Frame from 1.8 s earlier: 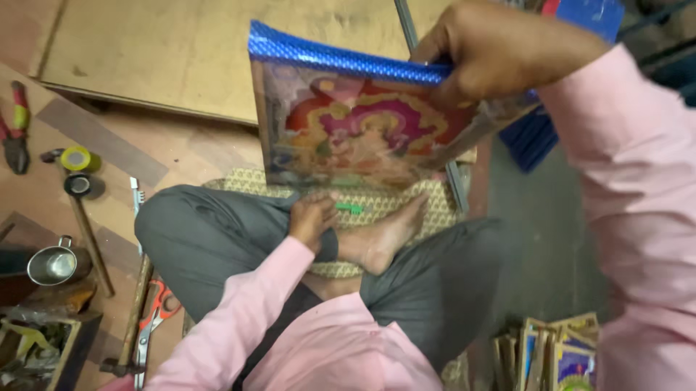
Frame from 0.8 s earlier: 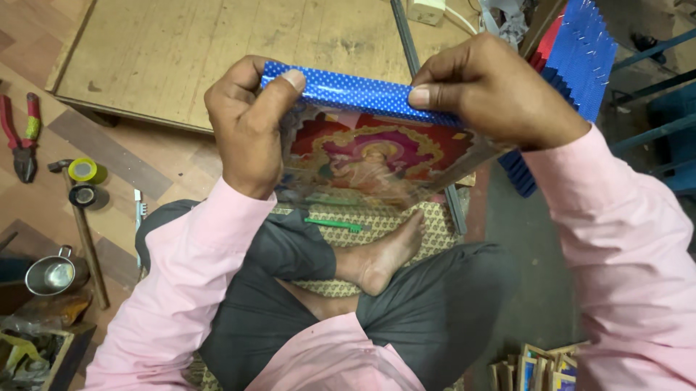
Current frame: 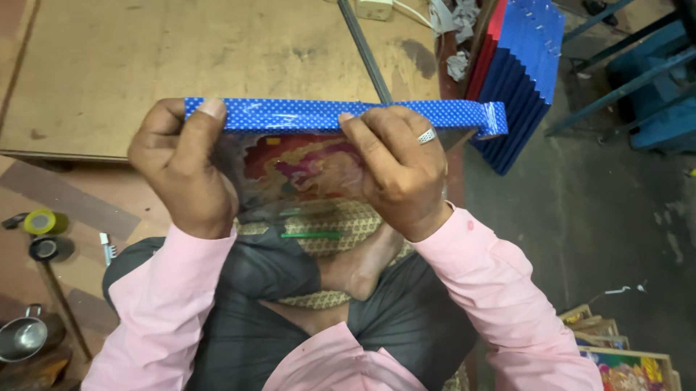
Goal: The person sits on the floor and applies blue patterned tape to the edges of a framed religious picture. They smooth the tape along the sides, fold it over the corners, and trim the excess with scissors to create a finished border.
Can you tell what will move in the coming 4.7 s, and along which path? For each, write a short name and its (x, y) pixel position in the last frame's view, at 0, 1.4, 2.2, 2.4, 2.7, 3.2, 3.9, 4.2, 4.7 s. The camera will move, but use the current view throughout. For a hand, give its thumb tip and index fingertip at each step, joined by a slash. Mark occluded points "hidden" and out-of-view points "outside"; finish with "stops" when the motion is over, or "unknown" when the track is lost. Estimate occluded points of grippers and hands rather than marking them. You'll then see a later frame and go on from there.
framed religious picture: (321, 161) (354, 155) (341, 151) (349, 152) (345, 142) (328, 143) (314, 147) (303, 148) (295, 139)
blue patterned tape roll: (492, 119) (485, 117) (471, 121) (472, 125) (467, 113) (475, 108) (503, 98) (502, 101) (490, 92)
thin clear glass strip: hidden hidden hidden hidden hidden hidden (576, 97) (387, 103) (366, 111)
left hand: (209, 108)/(212, 116) (206, 100)/(209, 111) (257, 106)/(268, 108) (268, 114)/(279, 114) (259, 110)/(271, 109) (217, 109)/(230, 101) (175, 88)/(178, 93) (169, 78)/(177, 88) (166, 81)/(173, 91)
right hand: (357, 140)/(349, 113) (255, 135)/(247, 109) (507, 112)/(512, 108) (432, 133)/(435, 133) (435, 116)/(438, 122) (450, 125)/(446, 122) (552, 166)/(559, 139) (419, 199)/(420, 155) (395, 190)/(393, 154)

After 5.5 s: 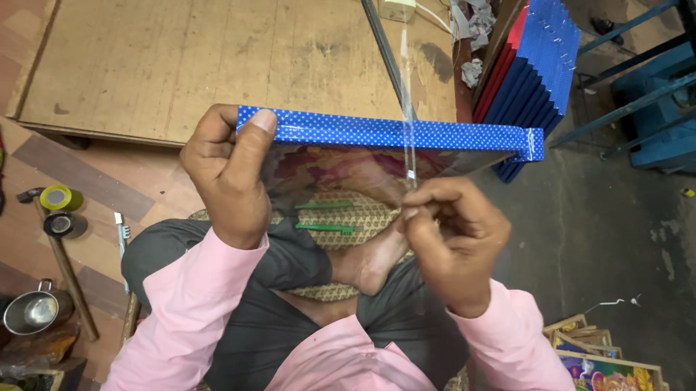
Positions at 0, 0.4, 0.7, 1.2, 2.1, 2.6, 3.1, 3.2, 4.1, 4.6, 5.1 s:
framed religious picture: (359, 165) (357, 168) (351, 175) (367, 163) (392, 144) (338, 152) (349, 156) (349, 157) (437, 150) (430, 159) (417, 164)
blue patterned tape roll: (532, 144) (536, 149) (537, 156) (532, 143) (548, 124) (532, 124) (517, 128) (524, 127) (558, 120) (558, 131) (557, 142)
thin clear glass strip: (410, 152) (402, 157) (395, 149) (620, 109) hidden hidden hidden hidden hidden hidden hidden
left hand: (262, 117)/(263, 128) (261, 124)/(263, 133) (263, 135)/(263, 143) (259, 124)/(258, 134) (288, 100)/(289, 110) (274, 96)/(282, 125) (328, 125)/(332, 98) (325, 124)/(331, 103) (440, 135)/(456, 112) (438, 150)/(453, 101) (407, 146)/(398, 139)
right hand: (419, 206)/(417, 196) (404, 201)/(397, 193) (398, 179)/(391, 171) (596, 142)/(617, 137) (544, 146)/(548, 136) (360, 133)/(358, 111) (358, 130)/(356, 112) (357, 140)/(353, 120) (491, 138)/(501, 123) (496, 153)/(494, 130) (435, 149)/(431, 127)

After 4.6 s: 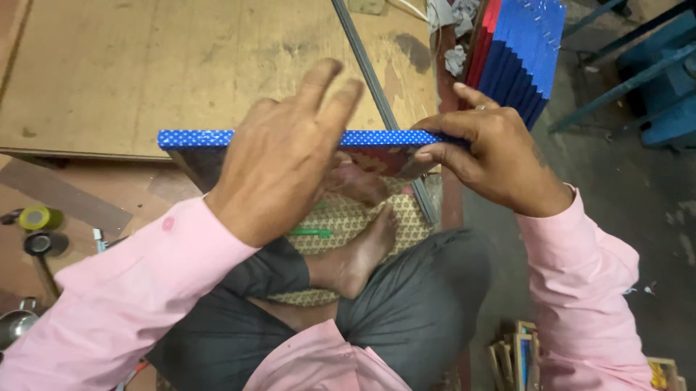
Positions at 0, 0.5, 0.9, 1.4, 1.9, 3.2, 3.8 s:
framed religious picture: (348, 165) (322, 173) (311, 164) (307, 157) (303, 161) (297, 147) (299, 147)
blue patterned tape roll: (470, 127) (471, 139) (464, 133) (455, 126) (447, 119) (437, 115) (445, 116)
left hand: (336, 157)/(340, 102) (307, 154)/(297, 147) (213, 144)/(204, 122) (194, 123)/(169, 91) (299, 126)/(286, 111) (294, 129)/(309, 92) (292, 137)/(310, 92)
right hand: (418, 154)/(414, 129) (342, 154)/(335, 130) (422, 141)/(422, 116) (432, 128)/(424, 108) (323, 224)/(354, 217) (265, 230)/(279, 197) (282, 224)/(296, 200)

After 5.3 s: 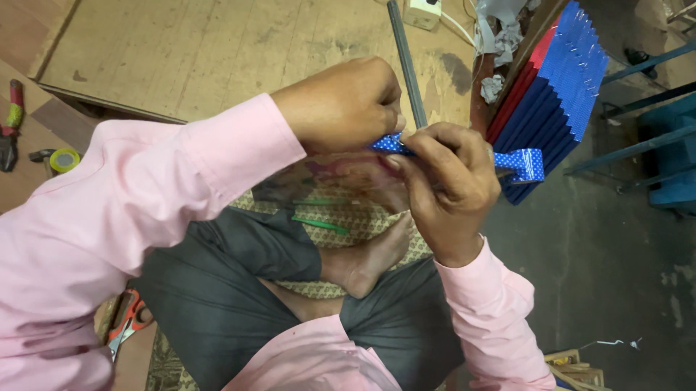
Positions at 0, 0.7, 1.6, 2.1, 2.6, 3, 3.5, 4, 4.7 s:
framed religious picture: (353, 174) (380, 170) (372, 150) (372, 146) (321, 137) (341, 118) (300, 112) (298, 121) (305, 135)
blue patterned tape roll: (526, 166) (526, 155) hidden hidden hidden hidden (373, 202) (376, 198) (290, 192)
left hand: (390, 123)/(374, 123) (378, 151)/(375, 129) (288, 99)/(283, 79) (314, 232)/(313, 228) (326, 204)/(327, 203) (224, 141)/(212, 128) (219, 90)/(204, 85) (327, 182)/(334, 162) (301, 208)/(291, 201)
right hand: (398, 157)/(411, 138) (403, 143)/(401, 120) (502, 143)/(501, 120) (512, 130)/(511, 125) (495, 101)/(493, 98) (505, 107)/(508, 104) (380, 171)/(371, 170) (397, 163)/(376, 165) (384, 169)/(377, 170)

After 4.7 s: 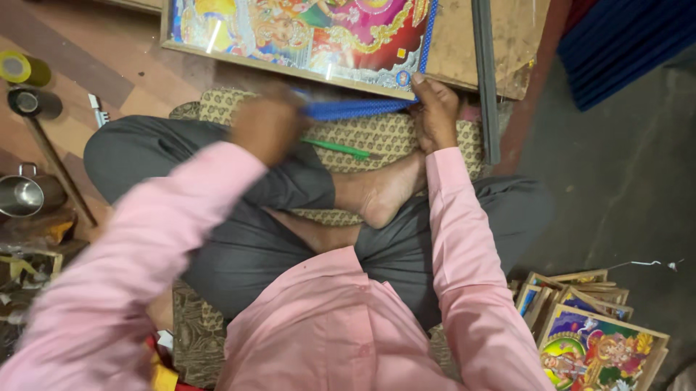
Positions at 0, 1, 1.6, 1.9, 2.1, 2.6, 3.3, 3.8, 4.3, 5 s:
framed religious picture: (304, 22) (304, 20) outside outside outside outside outside (294, 9) (279, 22) (288, 38)
blue patterned tape roll: (291, 106) (140, 54) (152, 55) (153, 52) (151, 51) (137, 35) (137, 30) (141, 29) (122, 34) (129, 43)
left hand: (307, 127)/(294, 118) (166, 69)/(156, 33) (172, 61)/(166, 46) (170, 58)/(165, 44) (174, 59)/(164, 43) (165, 39)/(150, 26) (165, 36)/(151, 25) (168, 39)/(154, 28) (153, 44)/(142, 36) (156, 49)/(149, 46)
right hand: (415, 72)/(405, 73) (419, 102)/(426, 79) outside outside outside outside outside unknown

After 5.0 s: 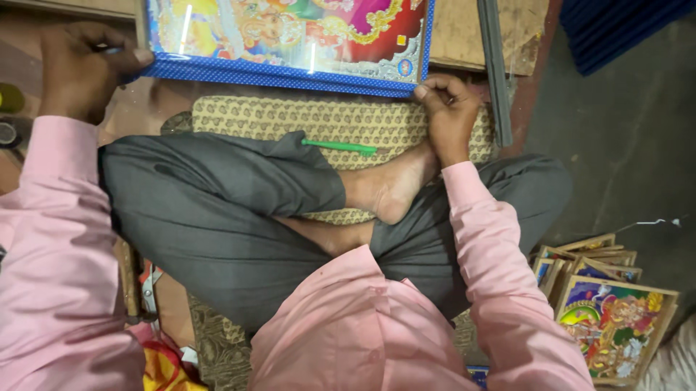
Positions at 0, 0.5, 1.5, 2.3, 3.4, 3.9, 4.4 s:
framed religious picture: (288, 33) (292, 36) (291, 26) (288, 9) hidden (315, 85) (188, 156)
blue patterned tape roll: (114, 56) (115, 63) (125, 70) (120, 73) hidden hidden hidden
left hand: (145, 59)/(136, 57) (145, 58)/(136, 50) (152, 53)/(138, 44) (154, 51)/(145, 45) (261, 80)/(203, 27) (335, 124)/(334, 118) (359, 228)/(348, 215)
right hand: (420, 90)/(425, 84) (422, 84)/(429, 72) (257, 118)/(268, 49) (312, 85)/(304, 89) unknown

